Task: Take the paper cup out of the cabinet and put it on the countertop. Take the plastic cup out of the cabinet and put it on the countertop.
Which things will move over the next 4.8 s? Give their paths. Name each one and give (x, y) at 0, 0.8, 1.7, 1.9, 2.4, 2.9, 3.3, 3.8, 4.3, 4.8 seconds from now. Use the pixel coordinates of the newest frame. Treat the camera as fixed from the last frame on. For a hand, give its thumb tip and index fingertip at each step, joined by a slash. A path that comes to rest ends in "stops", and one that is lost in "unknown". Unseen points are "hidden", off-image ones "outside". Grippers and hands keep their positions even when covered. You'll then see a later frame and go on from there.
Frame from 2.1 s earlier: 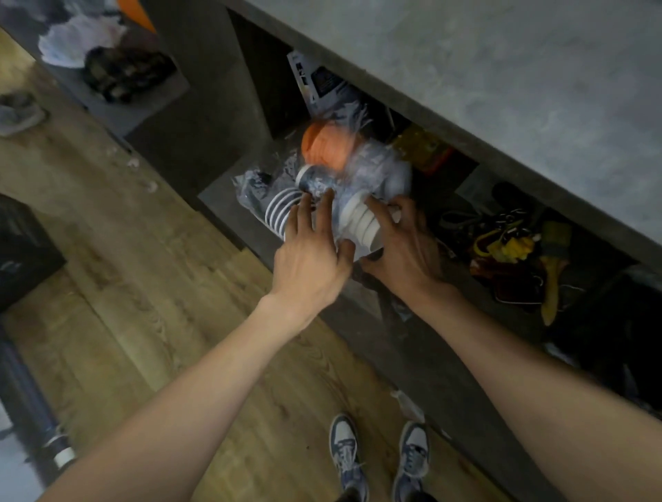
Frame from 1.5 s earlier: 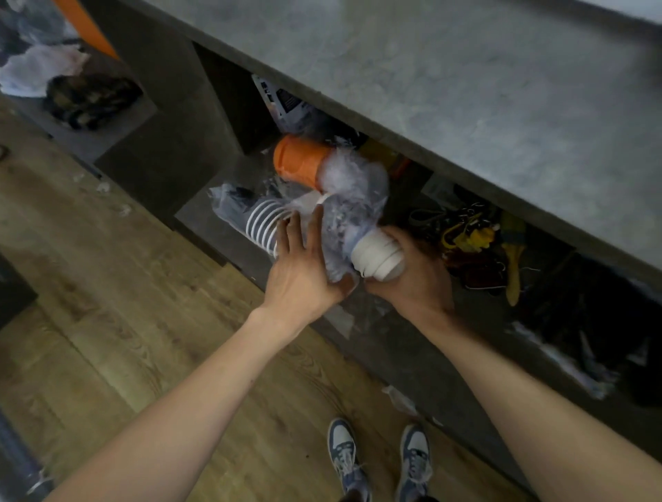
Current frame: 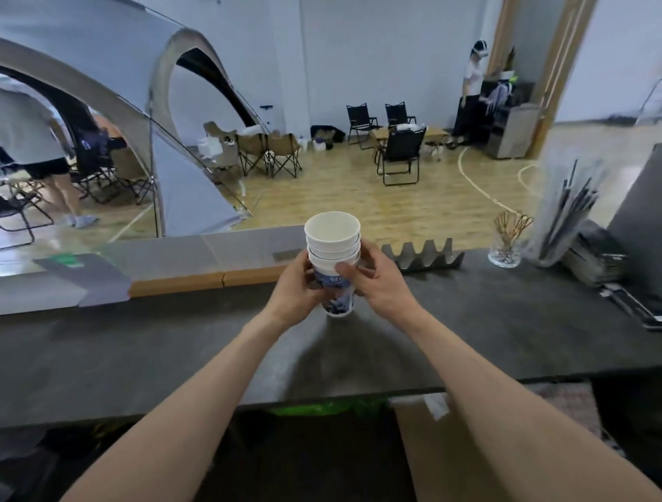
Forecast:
stack of clear plastic cups: hidden hidden outside outside outside outside outside (358, 304) (415, 278) (412, 283)
left hand: (337, 298)/(325, 259) (218, 376)/(211, 353) outside outside outside outside outside (361, 345)/(329, 276) (407, 313)/(394, 253) (402, 341)/(394, 306)
right hand: (335, 267)/(346, 243) (261, 340)/(265, 350) outside outside outside outside outside/(14, 415) (358, 337)/(377, 265) (415, 301)/(431, 253) (464, 299)/(466, 298)

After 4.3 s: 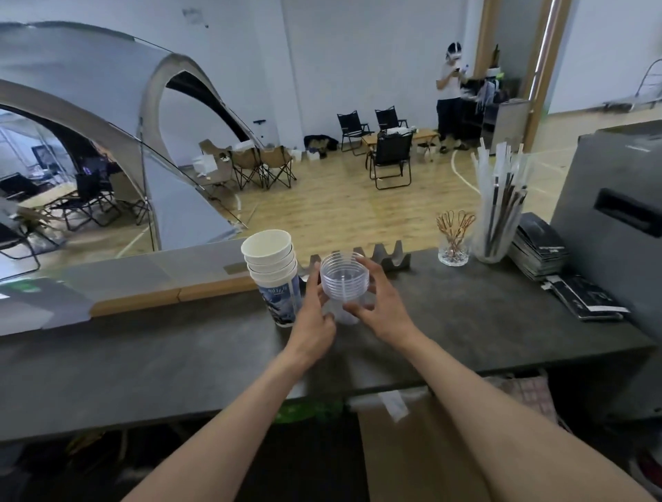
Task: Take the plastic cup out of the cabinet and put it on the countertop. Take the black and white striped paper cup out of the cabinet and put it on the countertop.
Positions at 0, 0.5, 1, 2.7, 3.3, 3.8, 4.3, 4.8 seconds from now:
stack of black paper cups with white rims: outside outside outside outside outside outside (128, 446) (419, 297)
left hand: (332, 319)/(318, 261) (318, 347)/(312, 313) outside outside outside outside outside/(84, 409) (408, 326)/(396, 261)
right hand: (338, 306)/(354, 259) (362, 303)/(366, 301) outside/(14, 489) outside outside outside outside/(125, 417) (410, 320)/(443, 260)

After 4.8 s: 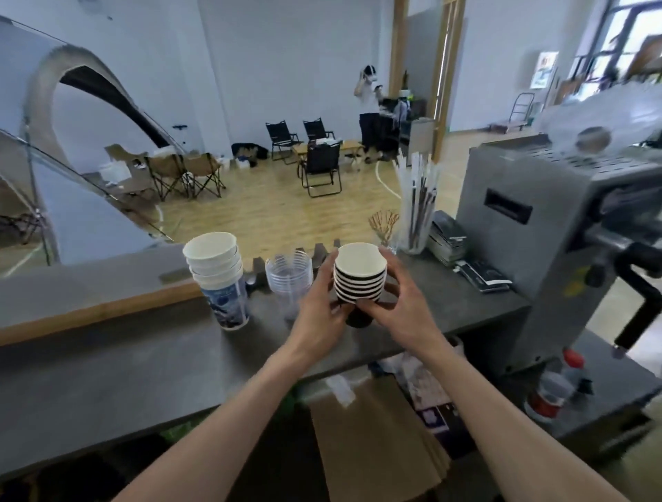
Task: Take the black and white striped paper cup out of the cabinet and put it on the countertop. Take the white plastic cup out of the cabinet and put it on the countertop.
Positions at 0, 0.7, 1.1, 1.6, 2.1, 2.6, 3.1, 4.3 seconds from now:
stack of black paper cups with white rims: (360, 283) (350, 266) stops
left hand: (353, 308)/(339, 251) (344, 299)/(331, 242) (257, 363)/(255, 342) outside outside outside outside outside
right hand: (354, 300)/(378, 247) (357, 270)/(381, 228) (247, 328)/(249, 333) outside outside outside outside outside

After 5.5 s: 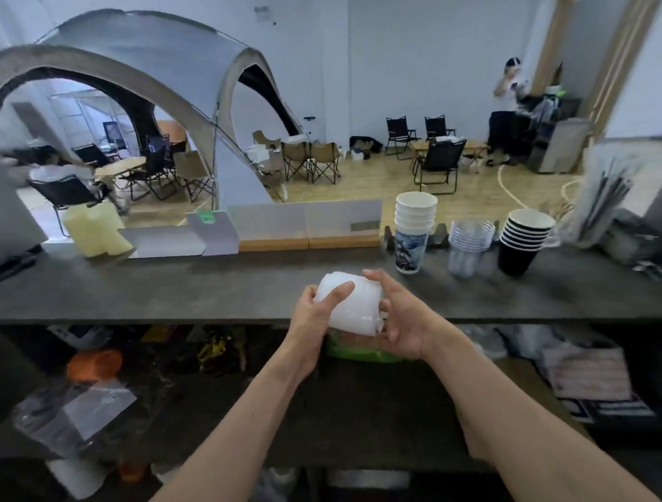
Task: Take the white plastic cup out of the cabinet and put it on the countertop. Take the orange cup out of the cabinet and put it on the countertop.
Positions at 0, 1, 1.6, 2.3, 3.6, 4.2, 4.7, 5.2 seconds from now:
stack of white plastic lids: (350, 303) (453, 275) stops
stack of orange lids: (94, 365) (94, 365) (94, 365) (94, 365) (97, 364) (140, 355) (141, 391) (217, 343)
clear plastic bag with white label: (95, 409) (95, 409) (95, 409) (95, 409) (80, 406) (90, 396) stops
left hand: (354, 286)/(337, 288) (435, 260)/(439, 283) (328, 291)/(323, 286) (131, 400)/(135, 401) (108, 384)/(82, 378) (126, 364)/(110, 342) (104, 368)/(114, 370) (180, 313)/(199, 306)
right hand: (358, 274)/(353, 302) (457, 287)/(479, 252) (374, 294)/(376, 290) (147, 379)/(145, 378) (79, 372)/(86, 343) (113, 351)/(124, 344) (116, 358)/(134, 364) (196, 367)/(220, 310)

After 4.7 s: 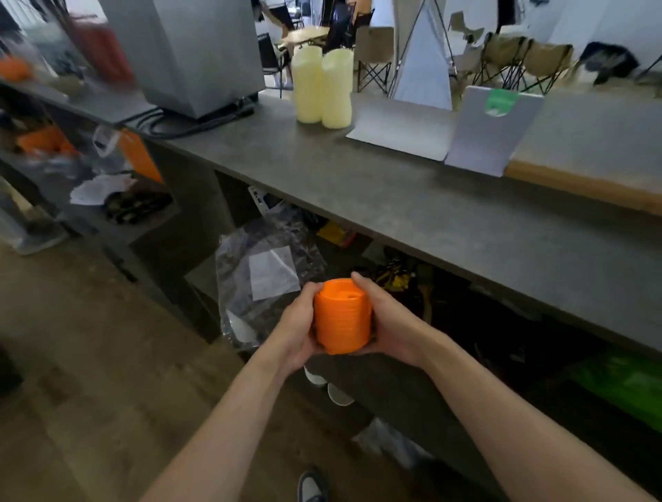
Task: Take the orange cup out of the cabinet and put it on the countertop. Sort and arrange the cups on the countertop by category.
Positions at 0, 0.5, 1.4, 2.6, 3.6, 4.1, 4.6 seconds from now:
stack of orange lids: (342, 316) (581, 371) outside outside stops
left hand: (326, 281)/(332, 286) (646, 326)/(626, 303) unknown
right hand: (346, 278)/(347, 284) (645, 469)/outside unknown

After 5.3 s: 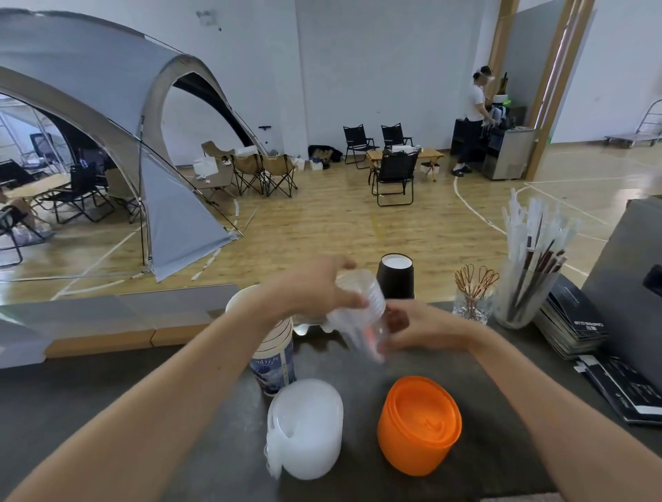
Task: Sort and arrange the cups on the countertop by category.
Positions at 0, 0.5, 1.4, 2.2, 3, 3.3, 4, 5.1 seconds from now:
stack of blue printed paper cups: (266, 342) (266, 342) (266, 342) (266, 342) (236, 294) (260, 241) (275, 297) (281, 293)
stack of clear plastic cups: (359, 314) (354, 224) (345, 295) (335, 312) stops
left hand: (368, 303)/(358, 266) (340, 267)/(348, 255) (355, 315)/(344, 307) (354, 297)/(353, 282) (207, 252)/(197, 243) (228, 275)/(241, 282) (272, 344)/(281, 333) (271, 335)/(269, 331)
right hand: (378, 351)/(371, 332) (349, 214)/(371, 175) (331, 296)/(335, 256) (330, 285)/(328, 245) (266, 328)/(270, 306) (262, 222)/(284, 187) (263, 288)/(271, 245) (291, 287)/(292, 239)

